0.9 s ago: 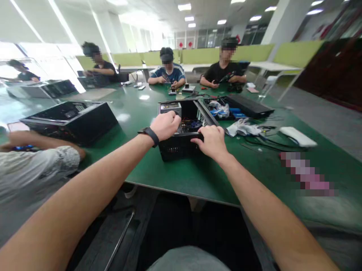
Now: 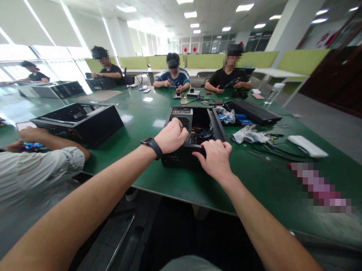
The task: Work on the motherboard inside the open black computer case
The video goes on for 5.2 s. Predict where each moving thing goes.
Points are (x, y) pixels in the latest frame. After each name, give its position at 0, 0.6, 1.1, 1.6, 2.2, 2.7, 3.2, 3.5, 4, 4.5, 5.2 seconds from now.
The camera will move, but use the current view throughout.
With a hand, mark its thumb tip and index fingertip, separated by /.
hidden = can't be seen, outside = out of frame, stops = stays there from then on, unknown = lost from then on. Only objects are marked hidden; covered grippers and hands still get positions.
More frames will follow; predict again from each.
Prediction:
open black computer case: (191, 136) (204, 172) (206, 174) (206, 174) (205, 173) (205, 173) (205, 172) (205, 173) (205, 177) stops
left hand: (185, 128)/(183, 128) (188, 170)/(187, 163) (183, 174)/(185, 163) stops
right hand: (195, 152)/(202, 149) (216, 219)/(223, 215) (215, 218)/(223, 214) (217, 218)/(224, 214) (215, 219)/(223, 215) (215, 219)/(223, 214) (214, 219)/(224, 214) (214, 220)/(223, 214) (214, 220)/(223, 214) stops

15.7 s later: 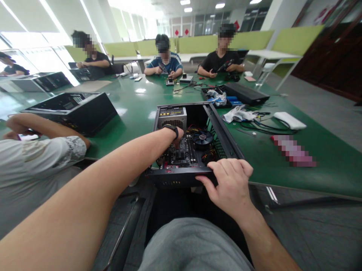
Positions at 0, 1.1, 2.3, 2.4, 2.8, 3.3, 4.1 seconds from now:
open black computer case: (192, 146) (190, 136) (185, 133) (188, 139) (191, 148) stops
left hand: (176, 150)/(178, 141) (193, 118)/(184, 123) (181, 122)/(178, 119) (182, 133)/(179, 129) (176, 153)/(179, 146) (173, 153)/(177, 145) (173, 154)/(177, 145)
right hand: (201, 175)/(209, 168) (198, 153)/(206, 149) (189, 151)/(196, 147) (192, 163)/(199, 160) (198, 183)/(205, 179) stops

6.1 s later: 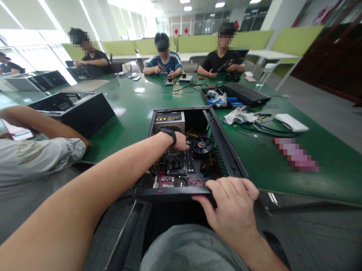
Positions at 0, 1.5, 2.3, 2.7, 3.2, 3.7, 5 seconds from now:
open black computer case: (191, 155) (184, 121) (193, 149) stops
left hand: (190, 148)/(182, 146) (178, 110)/(176, 109) (176, 155)/(178, 145) (173, 157)/(178, 146) (175, 153)/(178, 146) stops
right hand: (198, 192)/(207, 187) (185, 133)/(193, 131) (200, 184)/(208, 181) stops

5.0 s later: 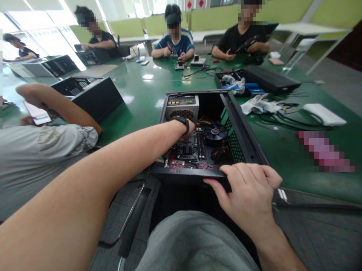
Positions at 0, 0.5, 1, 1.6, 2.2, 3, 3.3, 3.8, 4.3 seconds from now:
open black computer case: (204, 138) (204, 138) (205, 138) (202, 113) (193, 89) (202, 128) (207, 143) stops
right hand: (209, 178)/(222, 172) (209, 177)/(221, 171) (210, 177)/(221, 173) (207, 127)/(216, 122) (201, 95)/(206, 88) (207, 155)/(214, 151) (217, 182)/(223, 179) stops

